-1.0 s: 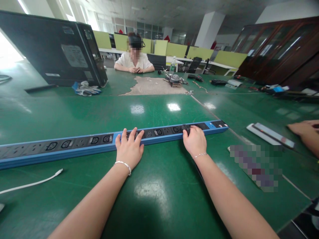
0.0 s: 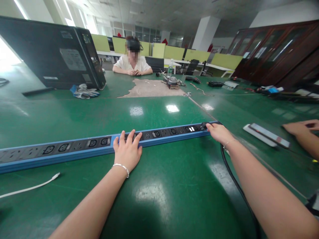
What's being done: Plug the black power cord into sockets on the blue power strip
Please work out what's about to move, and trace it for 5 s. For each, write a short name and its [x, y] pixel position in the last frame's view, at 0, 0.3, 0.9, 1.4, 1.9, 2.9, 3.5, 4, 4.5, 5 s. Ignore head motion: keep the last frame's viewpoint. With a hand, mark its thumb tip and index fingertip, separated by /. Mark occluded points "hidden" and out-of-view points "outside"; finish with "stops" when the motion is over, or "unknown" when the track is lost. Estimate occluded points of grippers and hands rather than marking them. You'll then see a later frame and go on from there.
black power cord with plug: [205, 125] [204, 125] [204, 125] [204, 125] [205, 126] [214, 124] stops
right hand: [207, 124]/[207, 131] [206, 124]/[208, 128] [201, 127]/[207, 131] [201, 127]/[207, 131] [204, 128]/[208, 132] [216, 124]/[217, 131] [208, 125]/[212, 129] [207, 125]/[212, 129] [207, 126]/[212, 129] [210, 127]/[214, 132]

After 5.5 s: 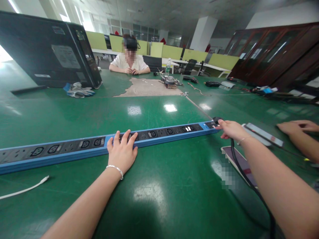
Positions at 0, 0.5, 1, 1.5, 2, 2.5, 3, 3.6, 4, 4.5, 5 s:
black power cord with plug: [216, 121] [203, 125] [201, 124] [201, 126] [201, 126] [201, 126] [203, 124] [179, 127] stops
right hand: [218, 122]/[216, 129] [204, 124]/[205, 132] [200, 124]/[204, 130] [199, 126]/[204, 132] [200, 127]/[204, 132] [200, 127]/[206, 133] [205, 124]/[204, 131] [179, 124]/[184, 132] [179, 126]/[184, 132] [177, 129]/[183, 134] [178, 130]/[182, 135]

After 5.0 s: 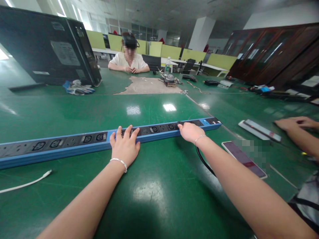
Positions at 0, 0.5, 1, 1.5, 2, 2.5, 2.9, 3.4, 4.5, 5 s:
right hand: [179, 125]/[183, 130] [180, 124]/[183, 130] [180, 125]/[183, 130] [179, 124]/[183, 129] [178, 124]/[181, 127] [178, 124]/[182, 127] [178, 123]/[180, 120] [178, 123]/[177, 122] unknown

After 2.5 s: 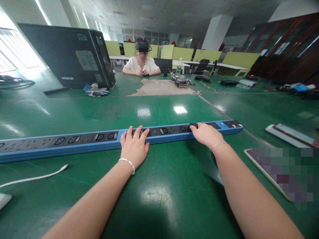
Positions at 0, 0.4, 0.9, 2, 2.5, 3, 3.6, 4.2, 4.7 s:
black power cord with plug: [193, 125] [192, 126] [192, 126] [192, 124] [193, 122] [160, 128] [157, 126] stops
right hand: [191, 126]/[195, 130] [191, 125]/[193, 122] [191, 125]/[189, 125] unknown

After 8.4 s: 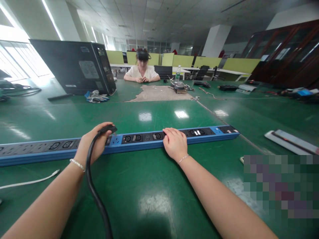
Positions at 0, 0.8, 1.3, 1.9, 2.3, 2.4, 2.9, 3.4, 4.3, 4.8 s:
black power cord with plug: [111, 129] [115, 137] [115, 139] [116, 138] [116, 139] [116, 139] [115, 139] [79, 129] [77, 139] [78, 141]
left hand: [111, 130]/[113, 124] [116, 139]/[117, 132] [117, 144]/[116, 135] [119, 142]/[119, 135] [119, 142]/[119, 134] [119, 142]/[119, 134] [119, 142]/[117, 134] [81, 132]/[80, 125] [79, 139]/[80, 134] [80, 142]/[80, 135]

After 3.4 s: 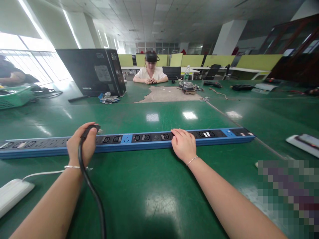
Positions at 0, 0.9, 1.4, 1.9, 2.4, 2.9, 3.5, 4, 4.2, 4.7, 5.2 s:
black power cord with plug: [95, 128] [92, 137] [93, 138] [94, 138] [93, 139] [94, 139] [93, 139] [94, 139] [94, 139] [102, 128] [122, 132]
left hand: [97, 130]/[96, 125] [95, 137]/[95, 132] [95, 140]/[95, 133] [96, 140]/[97, 134] [97, 141]/[97, 134] [97, 142]/[97, 134] [97, 142]/[97, 135] [97, 141]/[97, 135] [96, 142]/[96, 134] [104, 130]/[105, 124] [127, 134]/[124, 129]

